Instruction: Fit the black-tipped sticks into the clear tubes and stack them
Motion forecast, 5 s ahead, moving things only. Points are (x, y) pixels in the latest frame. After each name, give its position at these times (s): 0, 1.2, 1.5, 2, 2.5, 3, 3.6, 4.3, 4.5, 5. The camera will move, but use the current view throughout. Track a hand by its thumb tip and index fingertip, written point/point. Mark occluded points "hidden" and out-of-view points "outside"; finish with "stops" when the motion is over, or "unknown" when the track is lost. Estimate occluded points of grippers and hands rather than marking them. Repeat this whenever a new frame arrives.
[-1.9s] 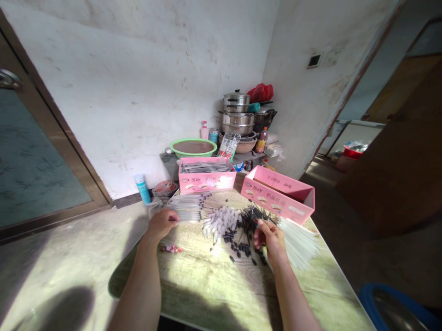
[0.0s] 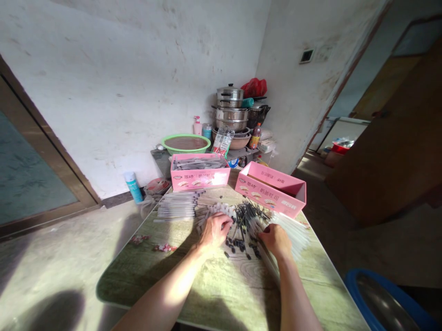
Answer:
clear plastic tube: (262, 232) (271, 217) (273, 218) (253, 220) (260, 213) (261, 214) (247, 219) stops
left hand: (229, 223)/(234, 226) (230, 224)/(231, 227) (229, 224)/(230, 227) (230, 223)/(235, 224) (232, 231)/(237, 235) (235, 234)/(236, 237) (232, 218)/(231, 217) (233, 219)/(228, 219) (233, 220)/(228, 219) (231, 215)/(228, 225)
right hand: (262, 235)/(264, 236) (282, 216)/(284, 221) (284, 217)/(286, 222) (262, 218)/(264, 220) (266, 216)/(268, 220) (267, 216)/(269, 221) (258, 218)/(258, 222) (255, 219)/(256, 222) (254, 218)/(258, 229) (255, 218)/(258, 228)

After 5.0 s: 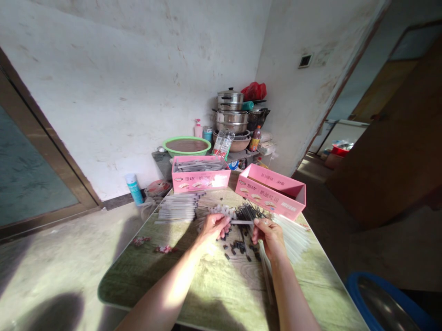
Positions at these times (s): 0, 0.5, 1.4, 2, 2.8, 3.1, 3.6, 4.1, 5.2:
clear plastic tube: (245, 222) (245, 223) (245, 222) (246, 223) (246, 224) (257, 225) (255, 226) (253, 230) (234, 228)
left hand: (231, 217)/(229, 227) (229, 214)/(229, 223) (232, 219)/(230, 221) (232, 220)/(228, 227) (234, 226)/(231, 226) (217, 223)/(217, 224) (217, 236)/(220, 234) (222, 230)/(227, 231) (226, 218)/(226, 219)
right hand: (255, 220)/(258, 230) (255, 220)/(258, 231) (255, 219)/(258, 231) (255, 219)/(259, 231) (253, 221)/(252, 222) (260, 217)/(259, 225) (256, 217)/(256, 226) (254, 217)/(249, 220) (242, 232)/(240, 233)

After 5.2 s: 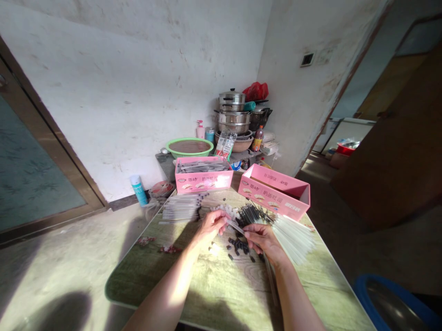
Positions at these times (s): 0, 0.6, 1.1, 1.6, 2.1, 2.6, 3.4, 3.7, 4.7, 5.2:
clear plastic tube: (237, 228) (239, 231) (240, 235) (173, 221) (181, 221) hidden hidden hidden hidden hidden
left hand: (229, 218)/(230, 220) (235, 231)/(233, 228) (230, 232)/(234, 231) (170, 224)/(173, 223) (171, 225)/(175, 222) (161, 200)/(165, 197) (220, 220)/(225, 224) (225, 227)/(228, 230) (227, 234)/(233, 234) (252, 254)/(251, 254)
right hand: (245, 232)/(243, 233) (245, 233)/(245, 235) (245, 227)/(243, 232) (254, 219)/(251, 224) (254, 220)/(252, 224) (255, 221)/(257, 228) (266, 239)/(267, 242) (268, 227)/(269, 233) (265, 219)/(269, 223) (265, 219)/(270, 224)

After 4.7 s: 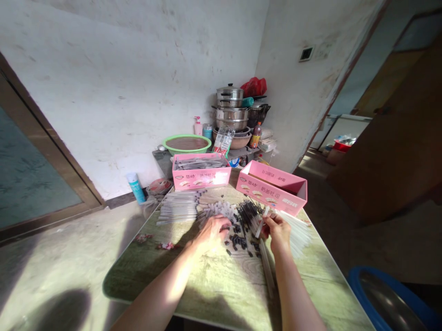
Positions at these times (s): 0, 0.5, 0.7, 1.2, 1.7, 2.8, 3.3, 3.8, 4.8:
clear plastic tube: (262, 223) (262, 222) (260, 223) (260, 222) (271, 216) (247, 224) (255, 215) (254, 216) (250, 216)
thin black-tipped stick: hidden hidden hidden (245, 221) (242, 213) (242, 226) hidden hidden hidden
left hand: (225, 231)/(232, 230) (250, 250)/(249, 249) (248, 246)/(245, 249) (238, 226)/(243, 228) (224, 212)/(223, 210) (239, 228)/(236, 226) (238, 231)/(244, 236) (234, 218)/(236, 216) (232, 215)/(228, 216)
right hand: (263, 215)/(267, 218) (263, 215)/(267, 219) (262, 215)/(266, 219) (264, 214)/(267, 218) (276, 215)/(280, 220) (252, 218)/(253, 221) (265, 214)/(266, 218) (264, 215)/(265, 218) (260, 216)/(261, 217)

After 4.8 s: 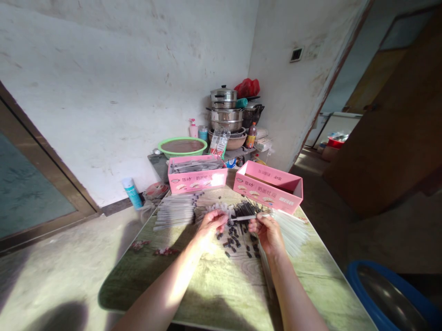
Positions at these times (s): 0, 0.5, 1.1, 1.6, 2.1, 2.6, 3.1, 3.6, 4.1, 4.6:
clear plastic tube: (247, 217) (246, 218) (243, 219) (243, 218) (243, 219) (243, 219) (233, 224) (256, 220) stops
left hand: (229, 217)/(226, 217) (233, 221)/(228, 220) (232, 219)/(229, 219) (231, 215)/(229, 220) (231, 216)/(228, 221) (231, 215)/(229, 226) (227, 214)/(225, 215) (234, 241)/(233, 242) (219, 220)/(223, 222) (218, 231)/(221, 229)
right hand: (257, 216)/(258, 217) (254, 216)/(256, 218) (251, 217)/(253, 219) (251, 216)/(253, 220) (251, 215)/(253, 220) (251, 216)/(253, 220) (240, 232)/(242, 234) (255, 218)/(253, 222) (258, 213)/(255, 219) (256, 215)/(253, 218)

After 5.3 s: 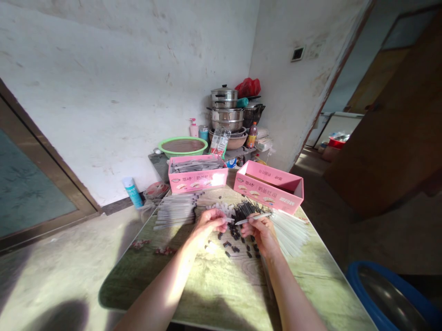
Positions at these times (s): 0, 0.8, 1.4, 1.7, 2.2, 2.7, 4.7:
clear plastic tube: (253, 219) (244, 220) (246, 220) (237, 225) (177, 210) (179, 210) hidden
left hand: (228, 218)/(224, 218) (233, 222)/(228, 222) (235, 225)/(232, 223) (236, 229)/(235, 227) (169, 212)/(171, 212) (172, 209)/(175, 207) (248, 235)/(246, 239)
right hand: (248, 220)/(249, 219) (246, 220)/(247, 219) (246, 219)/(246, 220) (238, 224)/(238, 229) (248, 216)/(247, 220) (256, 223)/(262, 231) (260, 214)/(264, 224)

